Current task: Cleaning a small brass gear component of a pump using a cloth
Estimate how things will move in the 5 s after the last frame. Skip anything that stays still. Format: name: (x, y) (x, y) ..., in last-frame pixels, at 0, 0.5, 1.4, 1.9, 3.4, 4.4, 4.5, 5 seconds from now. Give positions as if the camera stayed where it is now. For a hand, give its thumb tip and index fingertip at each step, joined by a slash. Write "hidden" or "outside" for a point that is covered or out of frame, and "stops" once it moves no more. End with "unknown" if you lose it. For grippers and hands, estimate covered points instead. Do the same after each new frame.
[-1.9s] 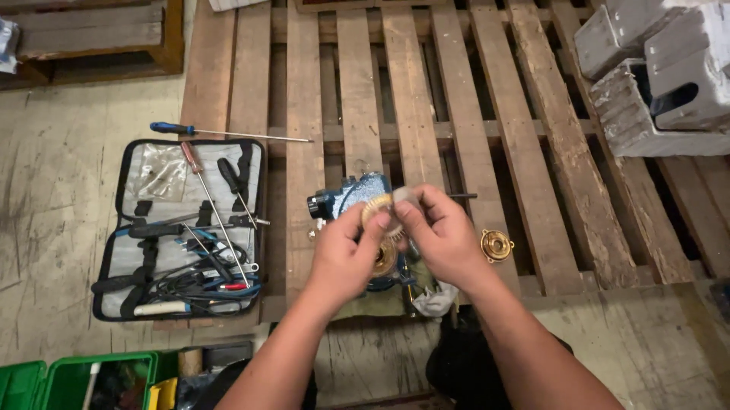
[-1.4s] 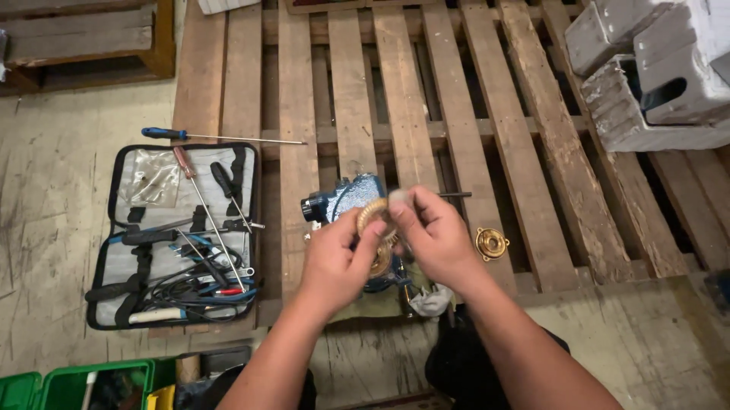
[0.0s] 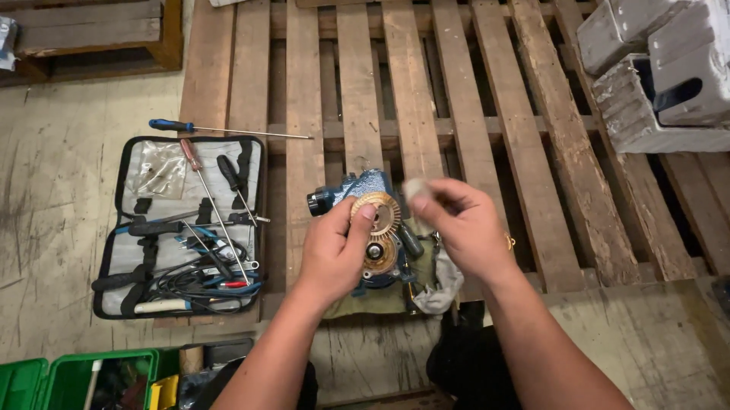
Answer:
brass toothed gear (impeller): (376, 214) (379, 228) (387, 238) (381, 238) (377, 233) (378, 224) (377, 225) (377, 211)
small grey abrasive piece: (415, 192) (402, 214) (397, 206) (395, 212) (400, 207) (403, 209) (402, 208) (409, 195)
left hand: (366, 209)/(371, 232) (371, 211)/(373, 241) (378, 218)/(378, 247) (374, 218)/(369, 244) (368, 212)/(368, 245) (364, 224)/(374, 233) (365, 226)/(374, 233) (365, 217)/(380, 211)
right hand: (407, 199)/(409, 192) (393, 224)/(384, 212) (389, 217)/(392, 223) (385, 224)/(384, 221) (391, 213)/(389, 204) (388, 212)/(390, 225) (389, 212)/(390, 224) (416, 190)/(407, 199)

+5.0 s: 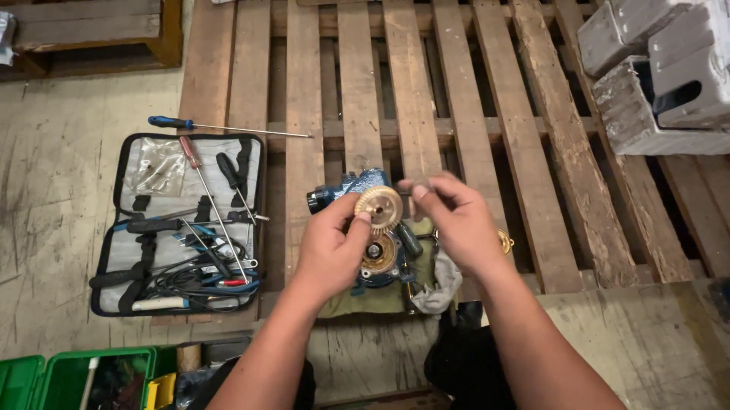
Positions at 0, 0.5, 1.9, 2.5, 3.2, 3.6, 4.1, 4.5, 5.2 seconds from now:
brass toothed gear (impeller): (379, 210) (377, 206) (389, 215) (396, 215) (372, 203) (387, 198) (390, 213) (393, 218) (383, 206)
small grey abrasive piece: (411, 194) (409, 198) (407, 197) (425, 179) (412, 207) (415, 199) (414, 203) (417, 194) (413, 202)
left hand: (366, 216)/(381, 210) (377, 222)/(368, 193) (385, 229)/(382, 207) (388, 223)/(387, 206) (345, 188)/(355, 185) (366, 197)/(367, 186) (379, 211)/(379, 202) (387, 214)/(386, 216) (373, 207)/(373, 202)
right hand: (418, 188)/(409, 198) (407, 194)/(416, 187) (404, 200)/(420, 226) (423, 182)/(422, 218) (401, 214)/(414, 185) (403, 201)/(415, 186) (401, 205)/(404, 203) (407, 197)/(407, 203) (398, 204)/(398, 186)

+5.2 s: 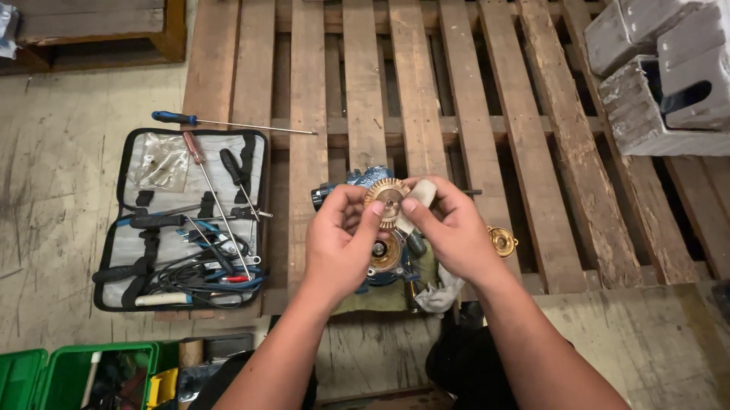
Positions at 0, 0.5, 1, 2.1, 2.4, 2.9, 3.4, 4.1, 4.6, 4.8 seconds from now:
brass toothed gear (impeller): (388, 204) (390, 198) (395, 205) (399, 222) (408, 229) (409, 224) (409, 226) (406, 228) (401, 224) (410, 228)
left hand: (379, 205)/(378, 200) (382, 210)/(378, 197) (385, 217)/(383, 204) (400, 229)/(399, 214) (401, 231)/(405, 219) (398, 225)/(401, 211) (398, 230)/(400, 211) (395, 230)/(400, 212) (386, 222)/(389, 205) (398, 229)/(400, 209)
right hand: (404, 203)/(403, 185) (416, 199)/(431, 165) (410, 203)/(412, 197) (407, 195)/(409, 209) (407, 210)/(411, 205) (410, 210)/(416, 211) (407, 212)/(411, 215) (400, 210)/(416, 217) (408, 219)/(406, 208) (414, 202)/(413, 204)

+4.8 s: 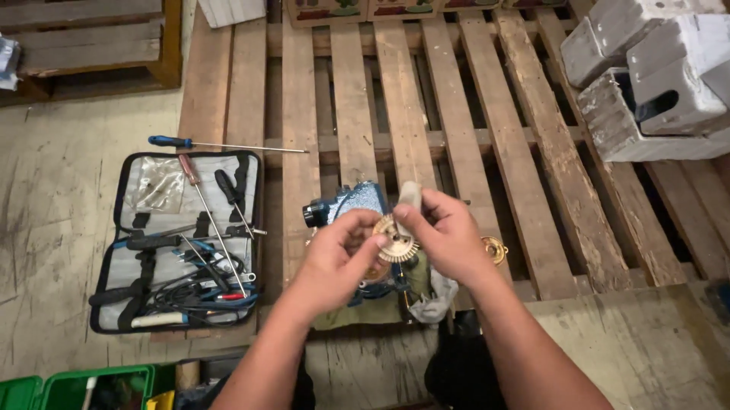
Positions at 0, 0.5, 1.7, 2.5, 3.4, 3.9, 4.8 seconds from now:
brass toothed gear (impeller): (396, 238) (378, 229) (381, 228) (384, 232) (383, 210) (378, 217) (373, 212)
small grey abrasive piece: (408, 202) (401, 219) (399, 216) stops
left hand: (384, 239)/(386, 221) (367, 228)/(371, 209) (374, 230)/(371, 222) (381, 237)/(381, 227) (372, 215)/(378, 224) (366, 210)/(378, 222) (361, 210)/(371, 219)
right hand: (399, 213)/(397, 215) (385, 238)/(384, 210) (387, 224)/(380, 222) (390, 216)/(388, 231) (392, 217)/(391, 204) (398, 215)/(390, 203) (390, 221)/(389, 194)

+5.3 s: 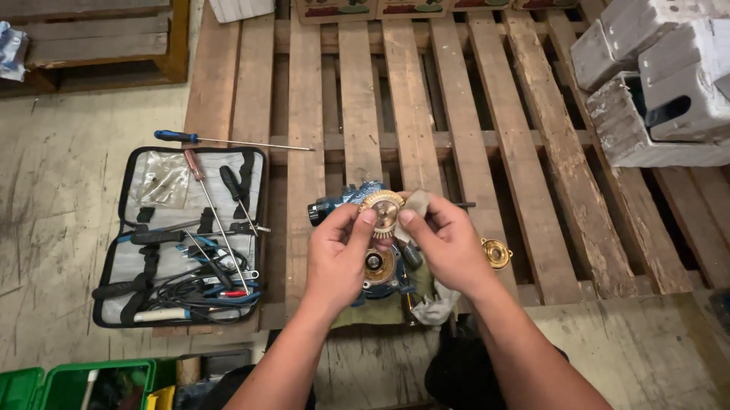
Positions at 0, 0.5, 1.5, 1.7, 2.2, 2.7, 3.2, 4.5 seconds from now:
brass toothed gear (impeller): (383, 213) (383, 211) (402, 242) (392, 232) (385, 242) (375, 230) hidden hidden
small grey abrasive piece: (414, 208) (416, 212) (401, 208) (406, 204) (397, 217) (420, 195) hidden hidden
white crumpled rag: (433, 306) (433, 306) (433, 306) (433, 306) (433, 306) (433, 306) (433, 306) (366, 239)
left hand: (372, 211)/(382, 222) (368, 210)/(380, 218) (392, 233)/(389, 250) (388, 226)/(384, 236) (380, 235)/(374, 239) (370, 226)/(364, 234) (304, 255)/(297, 261) (347, 292)/(336, 296)
right hand: (402, 212)/(397, 206) (401, 218)/(403, 195) (397, 223)/(413, 228) (399, 216)/(410, 225) (392, 227)/(393, 234) (418, 205)/(418, 216) (458, 246)/(451, 231) (379, 277)/(375, 258)

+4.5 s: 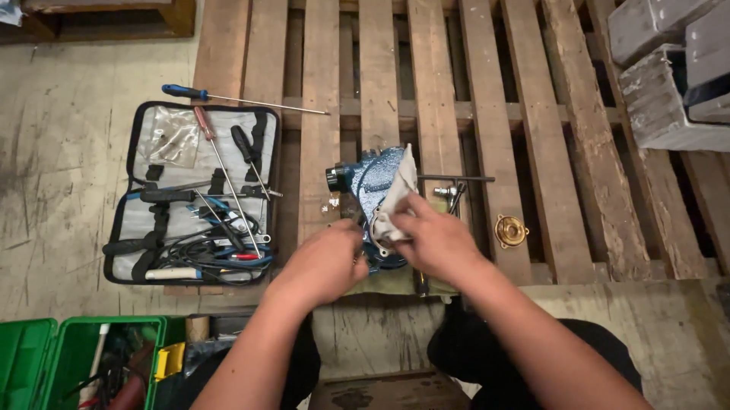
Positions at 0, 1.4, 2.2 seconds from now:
white crumpled rag: (395, 205) (406, 191) (417, 208)
right hand: (396, 248)/(393, 228) (420, 191)/(417, 185) (419, 220)/(415, 212)

